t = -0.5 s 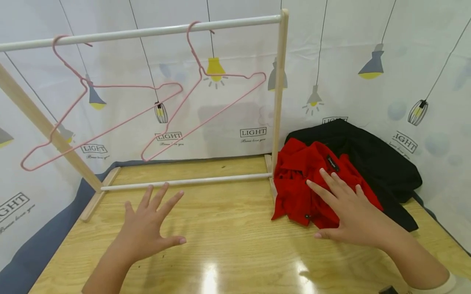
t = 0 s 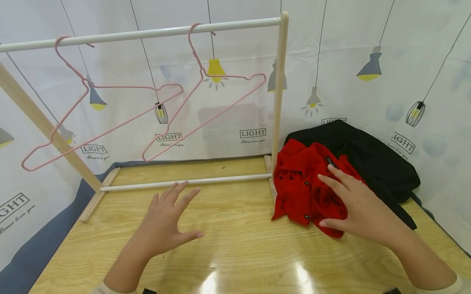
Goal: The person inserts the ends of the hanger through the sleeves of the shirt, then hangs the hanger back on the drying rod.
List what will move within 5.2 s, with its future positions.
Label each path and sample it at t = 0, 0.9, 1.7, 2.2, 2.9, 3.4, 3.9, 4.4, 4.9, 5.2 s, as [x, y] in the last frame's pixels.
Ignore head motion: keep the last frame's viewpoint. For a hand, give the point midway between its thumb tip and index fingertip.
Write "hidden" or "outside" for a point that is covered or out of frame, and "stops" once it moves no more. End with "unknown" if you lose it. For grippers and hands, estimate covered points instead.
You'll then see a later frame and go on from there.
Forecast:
red shirt: [313, 184] [313, 184] [313, 184] [313, 184] [319, 185] [318, 186] [319, 186] [321, 188] [318, 191] [312, 193]
left hand: [204, 208] [242, 202] [268, 196] [279, 187] [288, 187] [285, 181] [284, 185] [283, 186] [276, 188] [269, 189]
right hand: [315, 198] [331, 193] [340, 183] [339, 179] [335, 179] [339, 182] [339, 182] [345, 183] stops

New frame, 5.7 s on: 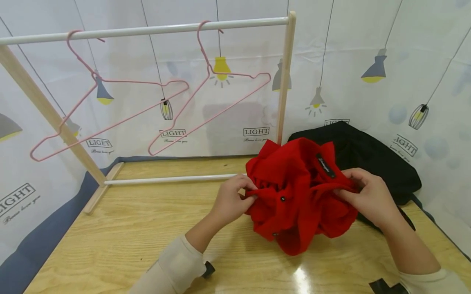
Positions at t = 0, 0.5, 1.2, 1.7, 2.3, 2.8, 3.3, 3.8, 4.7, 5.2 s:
red shirt: [300, 194] [281, 195] [256, 195] [246, 199] [243, 204] [242, 205] [242, 205] [241, 205] [239, 206] [237, 203]
left hand: [256, 191] [236, 193] [212, 197] [204, 202] [202, 208] [201, 210] [200, 207] [207, 187] [216, 170] [206, 163]
right hand: [331, 183] [313, 183] [286, 178] [275, 179] [272, 184] [274, 185] [277, 184] [286, 181] [266, 175] [264, 167]

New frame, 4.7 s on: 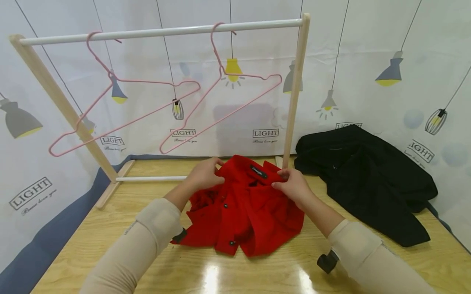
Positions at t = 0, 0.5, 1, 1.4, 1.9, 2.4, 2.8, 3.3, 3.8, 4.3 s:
red shirt: [247, 207] [245, 204] [245, 199] [246, 195] [245, 201] [244, 202] [246, 197] [248, 194] [250, 187] [254, 196]
left hand: [225, 171] [215, 163] [206, 156] [205, 153] [211, 166] [218, 166] [213, 159] [202, 151] [202, 150] [206, 164]
right hand: [274, 177] [273, 169] [277, 165] [284, 164] [279, 169] [276, 173] [284, 166] [300, 152] [310, 141] [308, 158]

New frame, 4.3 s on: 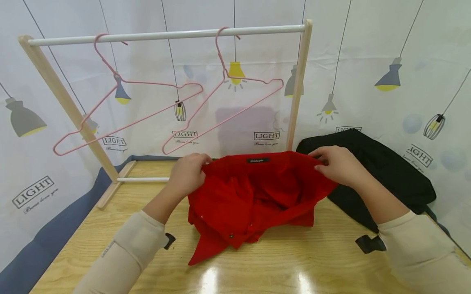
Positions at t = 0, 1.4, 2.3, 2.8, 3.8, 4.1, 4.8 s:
left hand: [208, 165] [182, 175] [144, 147] [118, 132] [101, 116] [103, 120] [101, 115]
right hand: [309, 161] [307, 176] [307, 177] [307, 178] [305, 180] stops

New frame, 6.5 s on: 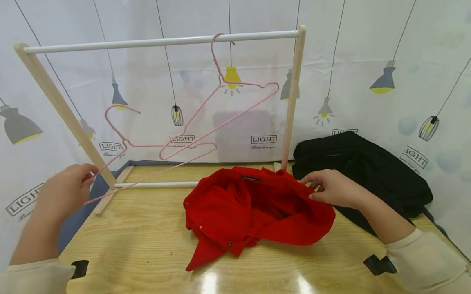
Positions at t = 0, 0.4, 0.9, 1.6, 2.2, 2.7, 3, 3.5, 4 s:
pink wire hanger: [131, 163] [141, 176] [149, 186] [177, 199] [221, 201] [233, 201] [243, 200] [259, 195] [266, 190]
left hand: [105, 176] [113, 186] [125, 195] [147, 202] [185, 208] [203, 214] [213, 215] [224, 211] [232, 208]
right hand: [302, 189] [301, 189] [302, 189] [301, 188] [296, 190] [283, 198] [276, 200] [271, 201] [275, 192]

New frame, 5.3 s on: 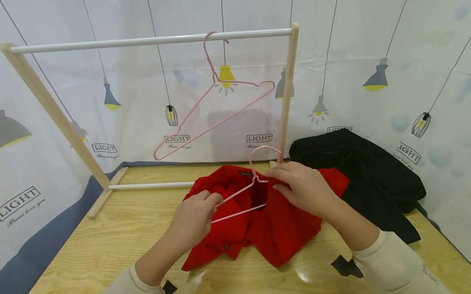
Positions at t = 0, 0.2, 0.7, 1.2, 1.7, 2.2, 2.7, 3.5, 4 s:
pink wire hanger: [260, 194] [262, 195] [265, 198] [268, 197] [271, 192] [271, 187] [267, 188] [267, 183] [259, 183]
left hand: [219, 205] [221, 205] [222, 209] [194, 193] [185, 194] [172, 195] [214, 198] [227, 215] [221, 177]
right hand: [268, 181] [268, 182] [269, 188] [272, 187] [273, 180] [274, 175] [273, 170] [277, 168] [265, 169]

